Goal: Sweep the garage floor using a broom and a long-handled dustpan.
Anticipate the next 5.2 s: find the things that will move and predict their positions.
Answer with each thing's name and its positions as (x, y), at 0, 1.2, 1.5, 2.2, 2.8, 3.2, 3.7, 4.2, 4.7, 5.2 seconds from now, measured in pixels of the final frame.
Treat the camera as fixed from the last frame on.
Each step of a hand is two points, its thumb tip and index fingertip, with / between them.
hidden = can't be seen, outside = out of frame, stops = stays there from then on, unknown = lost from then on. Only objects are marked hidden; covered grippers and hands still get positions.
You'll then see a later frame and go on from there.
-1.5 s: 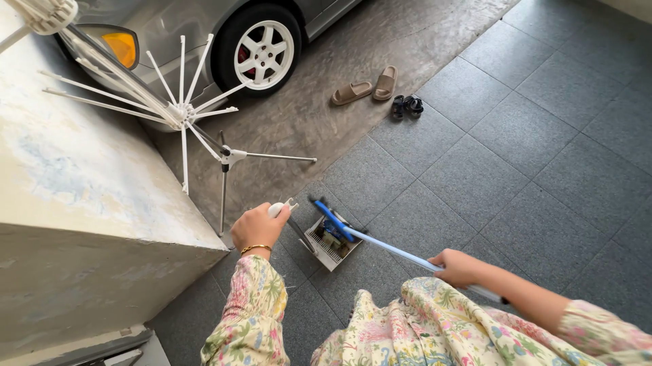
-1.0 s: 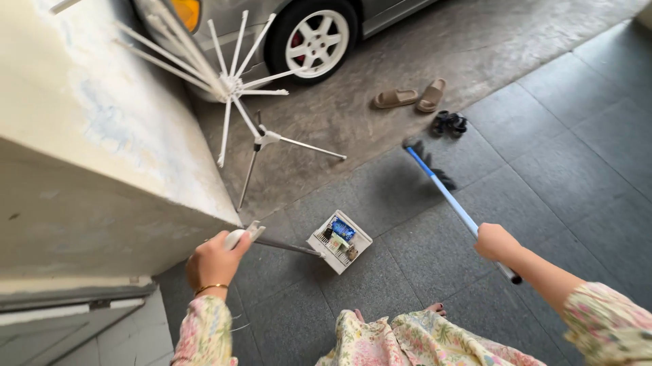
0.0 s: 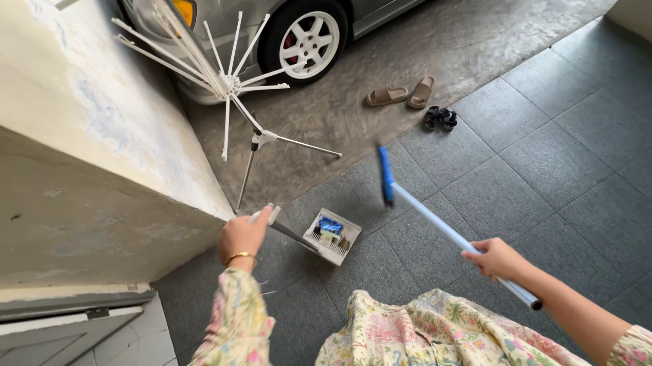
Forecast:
blue broom with black bristles: (433, 219) (461, 229) (407, 253) (418, 228) (518, 216) (496, 268) (563, 197) (582, 287) outside (530, 229)
white long-handled dustpan: (330, 237) (381, 181) (371, 157) (392, 108) (492, 89) (569, 74) (634, 62) outside outside outside
left hand: (268, 208)/(258, 228) (337, 211)/(331, 223) (315, 206)/(311, 223) (333, 176)/(326, 199) (397, 135)/(389, 155) (474, 92)/(459, 115) (519, 49)/(500, 73) (575, 36)/(549, 53) (629, 54)/(598, 71) outside
right hand: (464, 256)/(465, 250) (478, 242)/(472, 246) (432, 266)/(424, 273) (453, 247)/(450, 246) (558, 242)/(546, 237) (539, 291)/(528, 290) (571, 227)/(570, 233) (558, 329)/(568, 332) outside (505, 230)/(501, 234)

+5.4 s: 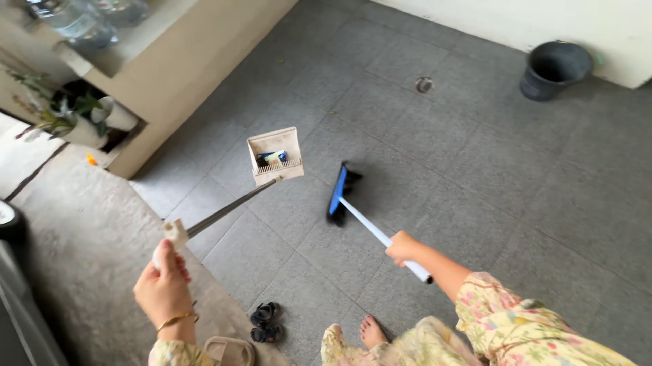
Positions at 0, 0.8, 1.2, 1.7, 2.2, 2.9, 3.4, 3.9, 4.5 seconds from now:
blue broom with black bristles: (372, 228) (390, 248) (359, 161) (477, 127) (341, 107) (415, 91) (364, 47) (528, 35) outside
white long-handled dustpan: (275, 159) (244, 174) (258, 132) (279, 99) (269, 87) (263, 126) (279, 109) (279, 109) hidden
left hand: (166, 241)/(184, 256) (150, 231)/(167, 250) (190, 156)/(206, 176) (226, 100)/(239, 119) (198, 53)/(212, 74) (190, 69)/(186, 83) (284, 23)/(264, 1) outside outside
right hand: (391, 253)/(392, 253) (402, 260)/(404, 252) (384, 177)/(386, 178) (478, 138)/(481, 140) (362, 118)/(365, 120) (419, 105)/(423, 107) (386, 59)/(385, 64) (526, 50)/(528, 53) outside

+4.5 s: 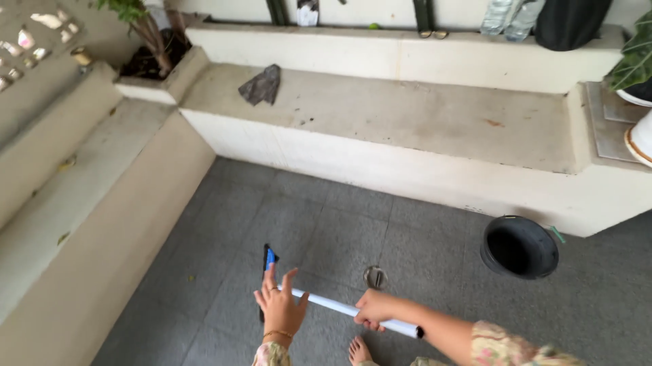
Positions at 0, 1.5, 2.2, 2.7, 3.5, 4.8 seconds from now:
blue broom with black bristles: (326, 302) outside (437, 18) outside outside outside
left hand: (306, 292)/(293, 266) (581, 49)/(577, 46) (427, 38)/(431, 36) outside/(601, 3) (457, 5)/(452, 15) (286, 43)/(284, 47)
right hand: (359, 320)/(359, 320) outside outside/(458, 1) outside outside outside

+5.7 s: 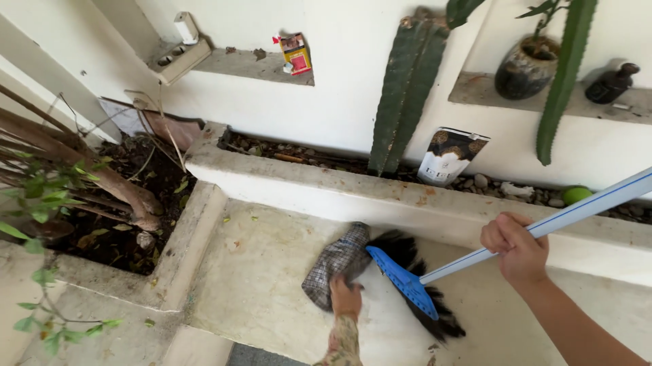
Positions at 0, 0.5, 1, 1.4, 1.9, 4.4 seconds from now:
blue broom with black bristles: (479, 256) (509, 274) (507, 276) (511, 278) (486, 271) outside
grey checked cloth: (336, 264) (325, 256) (338, 132) (336, 182) stops
left hand: (361, 283)/(345, 272) (320, 247)/(317, 245) (314, 104)/(322, 108) (431, 274)/(422, 231) (465, 276)/(449, 270) outside
right hand: (505, 216)/(513, 241) (539, 238)/(548, 266) (522, 240)/(533, 268) (530, 244)/(539, 270) outside outside

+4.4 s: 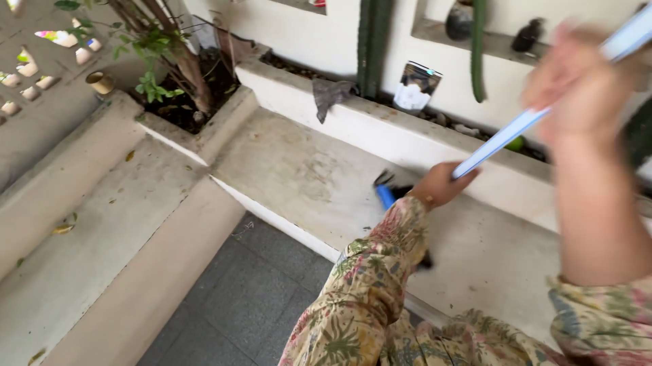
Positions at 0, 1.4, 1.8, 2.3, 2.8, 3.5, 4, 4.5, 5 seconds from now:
blue broom with black bristles: (474, 161) (183, 150) (73, 187) (116, 179) (24, 244) (83, 188) (90, 198) (114, 171) (132, 159)
left hand: (477, 173)/(474, 173) (203, 155)/(193, 153) (73, 199)/(69, 196) (122, 189)/(123, 185) (23, 262)/(21, 258) (86, 189)/(88, 189) (99, 205)/(102, 200) (130, 174)/(131, 173) (148, 164)/(149, 162)
right hand: (587, 36)/(585, 77) (227, 78)/(237, 109) (123, 126)/(123, 136) (132, 145)/(140, 156) (50, 187)/(61, 196) (121, 133)/(134, 144) (86, 179)/(84, 190) (104, 151)/(110, 166) (118, 135)/(130, 153)

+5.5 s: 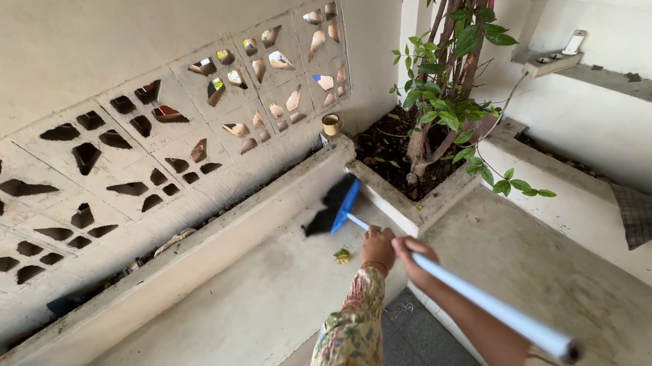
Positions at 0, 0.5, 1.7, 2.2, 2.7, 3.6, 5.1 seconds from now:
blue broom with black bristles: (402, 249) (422, 216) (434, 255) (477, 269) (515, 263) (452, 255) (304, 286)
left hand: (396, 243)/(394, 236) (417, 225)/(412, 217) (420, 258)/(416, 248) (469, 275)/(456, 266) (513, 276)/(490, 261) (445, 268)/(445, 252) (302, 300)/(303, 285)
right hand: (399, 241)/(396, 252) (445, 196)/(442, 217) (435, 246)/(438, 264) (487, 253)/(492, 277) (543, 229)/(558, 261) (468, 237)/(465, 255) (377, 216)/(392, 236)

